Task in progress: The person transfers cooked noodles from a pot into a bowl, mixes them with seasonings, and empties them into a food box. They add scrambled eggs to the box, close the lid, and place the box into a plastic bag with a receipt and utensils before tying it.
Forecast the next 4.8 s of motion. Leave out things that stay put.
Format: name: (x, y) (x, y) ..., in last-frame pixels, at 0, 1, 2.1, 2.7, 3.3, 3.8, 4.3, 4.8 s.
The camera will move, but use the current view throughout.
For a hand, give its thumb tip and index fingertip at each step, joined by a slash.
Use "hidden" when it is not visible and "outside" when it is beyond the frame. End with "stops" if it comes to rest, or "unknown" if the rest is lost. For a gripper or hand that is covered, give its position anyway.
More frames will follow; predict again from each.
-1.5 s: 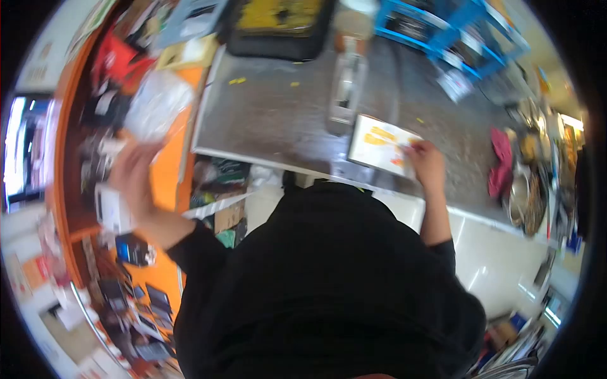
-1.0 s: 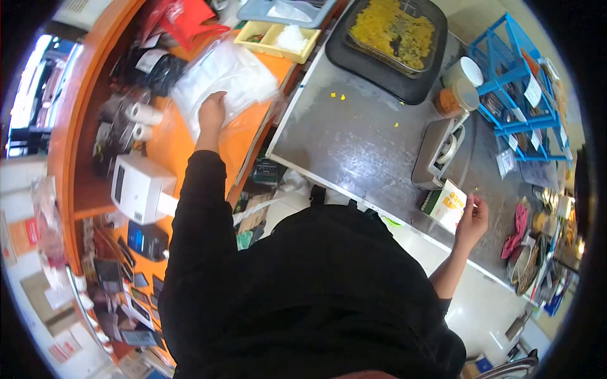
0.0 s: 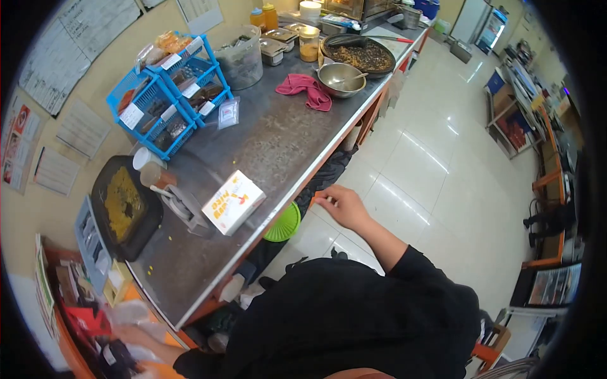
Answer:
clear plastic carrier bag: (128, 320) (255, 316) (240, 136) (232, 180) (202, 282) (178, 320) (162, 296) (162, 295)
printed paper receipt: hidden hidden hidden hidden (308, 59) (192, 256) (203, 248) (199, 248)
left hand: (118, 323)/(114, 321) (211, 334)/(200, 336) (216, 186)/(215, 185) (203, 203)/(198, 202) (192, 319)/(193, 320) (177, 345)/(175, 339) (152, 318)/(154, 312) (153, 312)/(156, 307)
right hand: (316, 203)/(318, 199) (263, 271)/(258, 274) (273, 101)/(283, 100) (285, 61)/(283, 59) (305, 50)/(309, 48) (209, 254)/(200, 255) (212, 256)/(208, 246) (210, 254)/(199, 245)

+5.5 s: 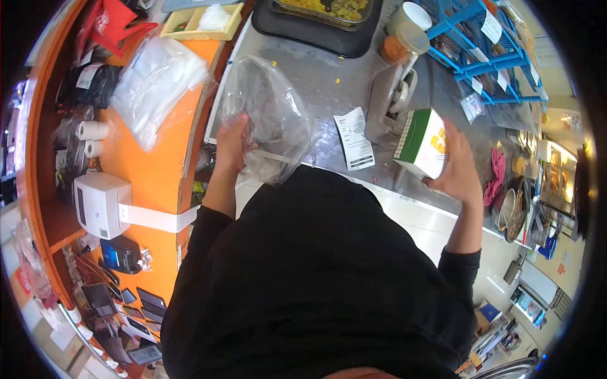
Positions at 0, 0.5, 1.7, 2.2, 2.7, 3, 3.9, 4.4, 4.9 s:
white food box with orange print: (424, 143) (222, 119) (287, 116) (287, 116) (287, 116) (287, 116) (287, 116) (287, 116) (262, 110)
clear plastic carrier bag: (266, 118) (264, 119) (244, 84) (252, 86) (265, 114) (279, 119) (266, 132) (273, 137) (253, 113)
clear disposable plastic glove: hidden hidden outside outside (199, 56) hidden hidden hidden hidden
left hand: (246, 115)/(246, 116) (215, 127)/(217, 124) (186, 120)/(188, 109) (188, 120)/(189, 108) (197, 127)/(198, 130) (180, 121)/(185, 123) (157, 134)/(128, 110) (288, 150)/(233, 90) (221, 84)/(234, 78)
right hand: (429, 175)/(444, 120) (245, 153)/(234, 84) outside outside (233, 52)/(221, 51) (277, 167)/(272, 160) (349, 48)/(337, 28) (253, 105)/(235, 65) (313, 125)/(311, 85)

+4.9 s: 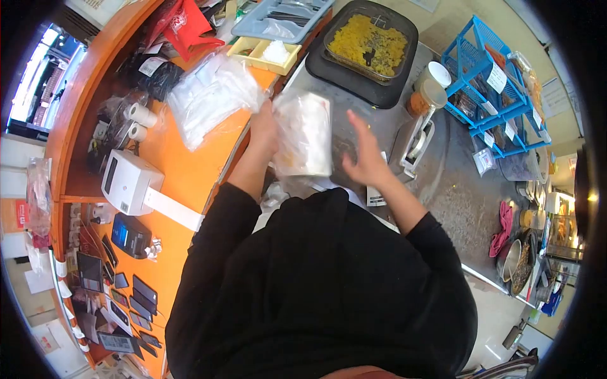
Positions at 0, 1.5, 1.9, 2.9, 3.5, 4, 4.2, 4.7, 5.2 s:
white food box with orange print: (305, 135) (320, 161) stops
clear plastic carrier bag: (299, 135) (293, 140) (316, 154) (321, 162) (322, 168) (325, 166) (325, 166) (322, 170) (315, 170)
left hand: (279, 105)/(289, 104) (305, 149)/(300, 150) (324, 161)/(325, 158) (328, 163)/(328, 157) (324, 160)/(323, 157) (324, 162)/(325, 158) (325, 162)/(325, 157) (324, 162)/(327, 156) (198, 179)/(189, 182)
right hand: (346, 151)/(350, 117) (299, 46)/(300, 45) (291, 54)/(291, 54) (340, 148)/(338, 145) (336, 161)/(333, 155) (340, 157)/(337, 155) (340, 157)/(338, 154) (340, 161)/(337, 157) (216, 145)/(215, 141)

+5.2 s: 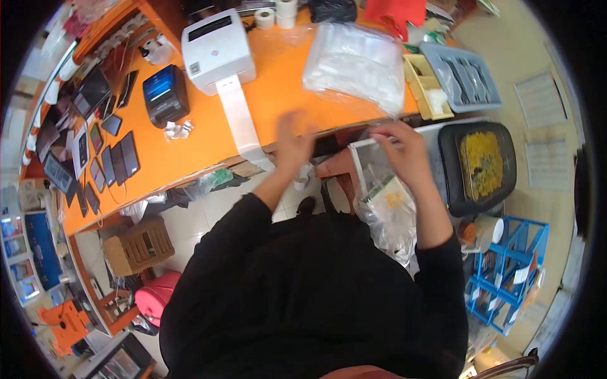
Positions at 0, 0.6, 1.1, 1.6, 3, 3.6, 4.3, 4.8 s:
printed paper receipt: hidden hidden hidden hidden (428, 284) (418, 273) (417, 241) (415, 233)
small white label sticker: hidden (223, 86) (224, 80) (264, 112) (440, 331) (429, 278) (419, 249) (412, 243)
left hand: (310, 129)/(297, 120) (225, 101)/(226, 92) (227, 100)/(227, 91) (255, 110)/(268, 107) (434, 290)/(438, 281) (427, 283)/(439, 255) (404, 237)/(422, 223) (397, 244)/(413, 233)
right hand: (379, 138)/(380, 134) (226, 91)/(225, 85) (225, 80)/(229, 79) (271, 130)/(277, 112) (442, 332)/(442, 328) (429, 280)/(431, 278) (420, 263)/(422, 263) (433, 276)/(428, 274)

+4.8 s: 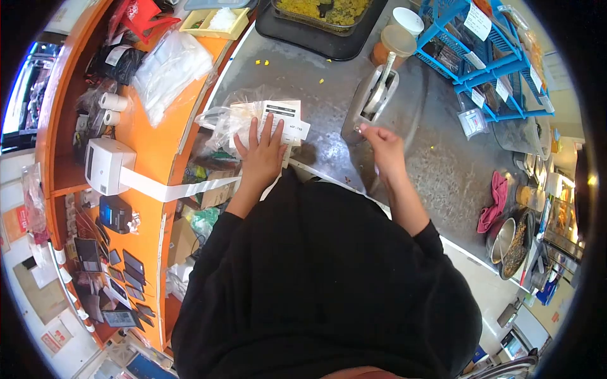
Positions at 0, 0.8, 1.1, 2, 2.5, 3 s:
white food box with orange print: (266, 121) (266, 121) (266, 121) (266, 121) (260, 88) (67, 307)
clear plastic carrier bag: (242, 120) (242, 120) (242, 120) (242, 120) (256, 91) (67, 307)
printed paper receipt: (281, 121) (280, 126) (277, 125) (284, 129) (307, 78) hidden
left hand: (283, 146)/(282, 123) (283, 149)/(280, 126) (283, 149)/(279, 126) (258, 109)/(252, 101) (112, 337)/(89, 308) (83, 340)/(65, 319)
right hand: (362, 131)/(359, 135) (280, 105)/(287, 93) (294, 88)/(296, 88) (281, 166)/(273, 150) (275, 91)/(277, 84) (167, 241)/(155, 236)

